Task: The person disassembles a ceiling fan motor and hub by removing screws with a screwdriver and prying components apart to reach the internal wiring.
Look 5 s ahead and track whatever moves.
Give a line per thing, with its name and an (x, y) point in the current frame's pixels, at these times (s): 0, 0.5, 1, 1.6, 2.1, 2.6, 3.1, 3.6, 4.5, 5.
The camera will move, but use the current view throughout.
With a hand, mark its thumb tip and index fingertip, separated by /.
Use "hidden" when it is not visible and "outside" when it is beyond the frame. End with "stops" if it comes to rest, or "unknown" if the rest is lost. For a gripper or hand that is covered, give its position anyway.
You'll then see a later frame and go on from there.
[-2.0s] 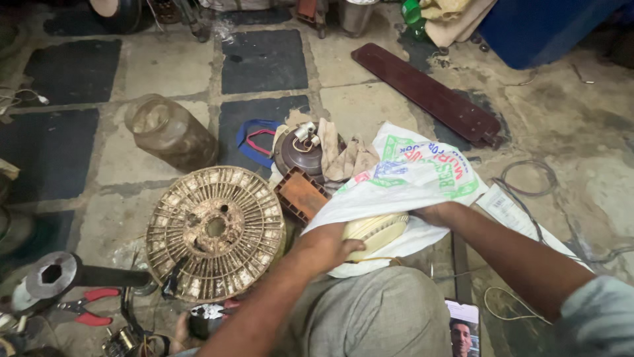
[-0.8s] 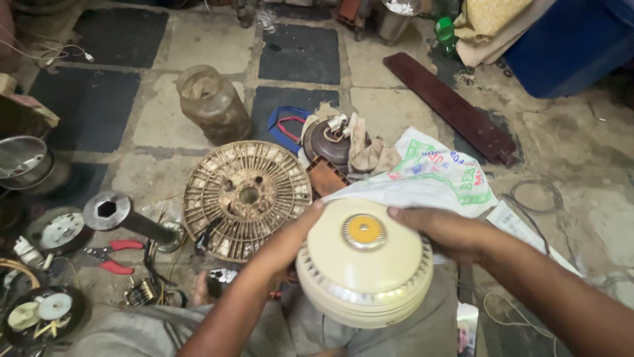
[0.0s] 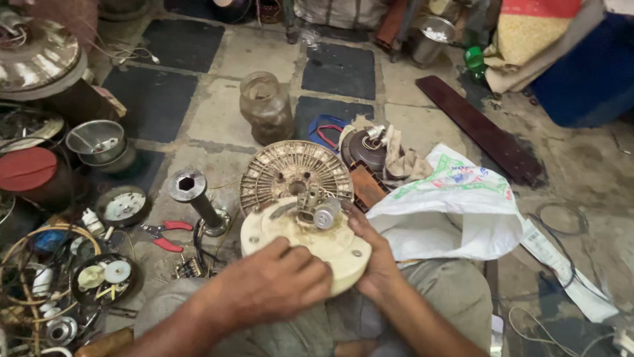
cream ceiling fan motor: (306, 244) (298, 186) (294, 182) (294, 182) (298, 179) (302, 184) (305, 186) (296, 189) (308, 190) (308, 190)
white printed woven sack: (451, 208) (451, 208) (451, 208) (451, 208) (451, 208) (451, 208) (498, 211) (500, 218) (495, 214) (495, 214)
left hand: (308, 290)/(315, 278) (276, 223)/(291, 211) (259, 173)/(242, 165) (264, 176)/(245, 163) (267, 176)/(247, 164) (266, 185)/(250, 173) (261, 183)/(253, 181) (252, 193)/(245, 193) (239, 259)/(229, 244) (373, 312)/(367, 297)
right hand: (354, 221)/(339, 202) (334, 184)/(338, 162) (325, 187)/(349, 165) (310, 180)/(316, 150) (316, 168)/(308, 144) (340, 194)/(348, 177) (459, 241)/(469, 222) (437, 239)/(440, 227) (436, 239)/(436, 226) (494, 275)/(493, 264)

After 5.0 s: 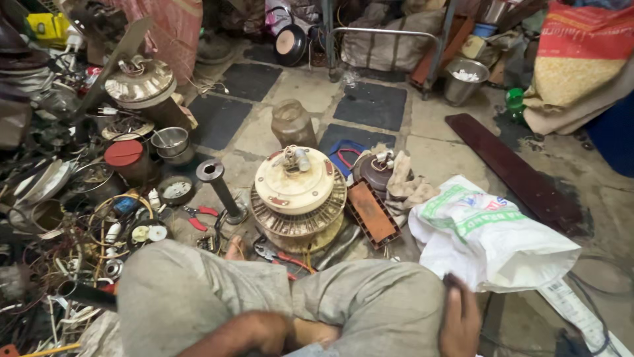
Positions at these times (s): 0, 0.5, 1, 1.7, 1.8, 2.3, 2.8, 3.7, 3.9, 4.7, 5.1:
yellow-handled screwdriver: hidden hidden (335, 308) (341, 276) (344, 275) (335, 265) (299, 197) (276, 167) (287, 170) stops
left hand: (321, 295)/(321, 283) (302, 327)/(300, 317) (319, 319)/(313, 302) (282, 178)/(288, 131) (282, 183)/(293, 142) (289, 176)/(271, 153) (275, 169)/(272, 161) stops
right hand: (439, 282)/(442, 273) (417, 262)/(420, 250) (395, 305)/(400, 286) (342, 296)/(344, 278) (343, 296)/(347, 282) (335, 279)/(337, 269) (295, 203)/(303, 192) (278, 177)/(281, 167) (283, 177)/(288, 166) (282, 177)/(293, 169) (293, 169)/(302, 172)

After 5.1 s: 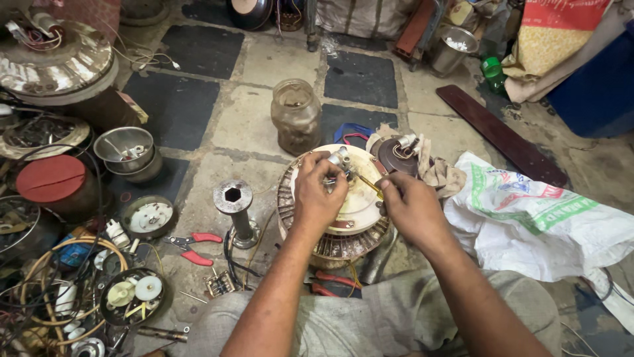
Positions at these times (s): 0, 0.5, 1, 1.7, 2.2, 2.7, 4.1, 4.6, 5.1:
yellow-handled screwdriver: (372, 185) (374, 185) (373, 193) (371, 191) (371, 192) (374, 198) (370, 189) (385, 200) (385, 200)
left hand: (341, 176)/(336, 174) (338, 175)/(334, 174) (347, 184)/(336, 177) (344, 185)/(336, 177) (344, 183)/(334, 176) (343, 182)/(333, 174) (343, 184)/(334, 178) (343, 185)/(335, 177) (343, 190)/(334, 180)
right hand: (384, 183)/(385, 183) (382, 186)/(386, 180) (381, 201)/(380, 190) (377, 198)/(369, 194) (377, 202)/(376, 191) (376, 209)/(377, 195) (373, 194)/(362, 197) (379, 203)/(378, 188) (381, 200)/(384, 187)

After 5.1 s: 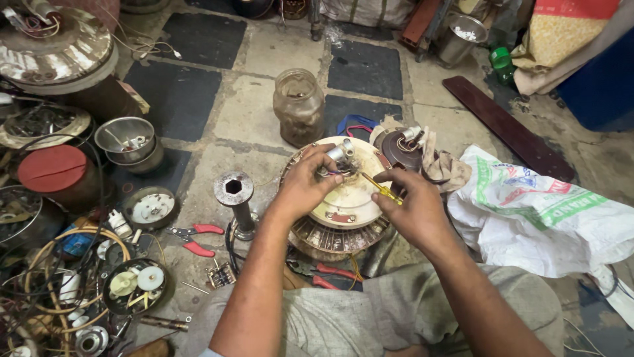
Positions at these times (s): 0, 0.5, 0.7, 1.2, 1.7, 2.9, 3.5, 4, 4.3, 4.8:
yellow-handled screwdriver: (382, 190) (373, 186) (369, 186) (378, 188) (370, 186) (390, 191) (364, 195) (368, 191) stops
left hand: (340, 180)/(331, 171) (337, 177)/(335, 162) (337, 177)/(334, 164) (337, 177)/(332, 168) (338, 178)/(333, 169) (344, 169)/(325, 161) (350, 188)/(342, 141) (352, 183)/(342, 153) stops
right hand: (379, 190)/(382, 178) (377, 193)/(380, 185) (375, 195)/(376, 187) (371, 194)/(373, 180) (378, 186)/(374, 187) (386, 199)/(394, 184) (357, 208)/(357, 180) (376, 200)/(372, 187) (374, 201)/(372, 187) (381, 190)/(379, 186)

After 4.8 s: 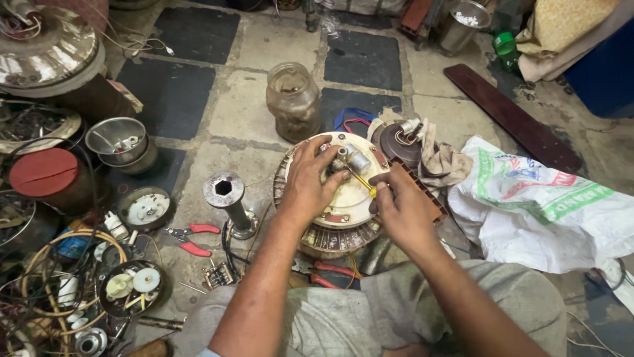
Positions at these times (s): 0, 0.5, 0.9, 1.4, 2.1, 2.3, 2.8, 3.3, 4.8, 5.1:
yellow-handled screwdriver: (369, 187) (366, 182) (366, 179) (375, 182) (366, 172) hidden hidden hidden hidden hidden
left hand: (345, 177)/(337, 148) (346, 178)/(337, 148) (347, 179)/(338, 148) (347, 180)/(337, 147) (340, 177)/(329, 142) (324, 170)/(319, 151) (322, 168)/(324, 142) (317, 164)/(321, 144) (308, 150)/(307, 144) (327, 163)/(314, 144)
right hand: (377, 185)/(376, 181) (374, 184)/(370, 185) (372, 181)/(373, 179) (368, 187)/(375, 175) (369, 177)/(372, 168) (375, 172)/(378, 165) (350, 188)/(352, 180) (353, 191)/(353, 186) (345, 175)/(352, 169) (346, 176)/(353, 158)

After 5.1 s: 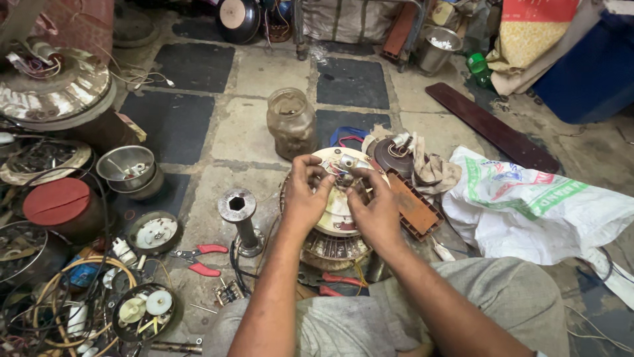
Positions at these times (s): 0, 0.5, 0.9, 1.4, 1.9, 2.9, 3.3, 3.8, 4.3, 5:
left hand: (329, 179)/(317, 161) (335, 175)/(326, 162) (331, 182)/(326, 172) (330, 193)/(329, 184) (330, 172)/(324, 164) (331, 180)/(327, 183) (324, 173)/(317, 179) (332, 180)/(337, 161) (298, 157)/(305, 153) (351, 184)/(338, 163)
right hand: (348, 190)/(354, 173) (345, 187)/(350, 180) (344, 190)/(342, 194) (348, 199)/(351, 192) (353, 202)/(354, 185) (341, 197)/(339, 202) (366, 177)/(375, 160) (354, 178)/(359, 151) (354, 179)/(359, 161) (400, 179)/(385, 162)

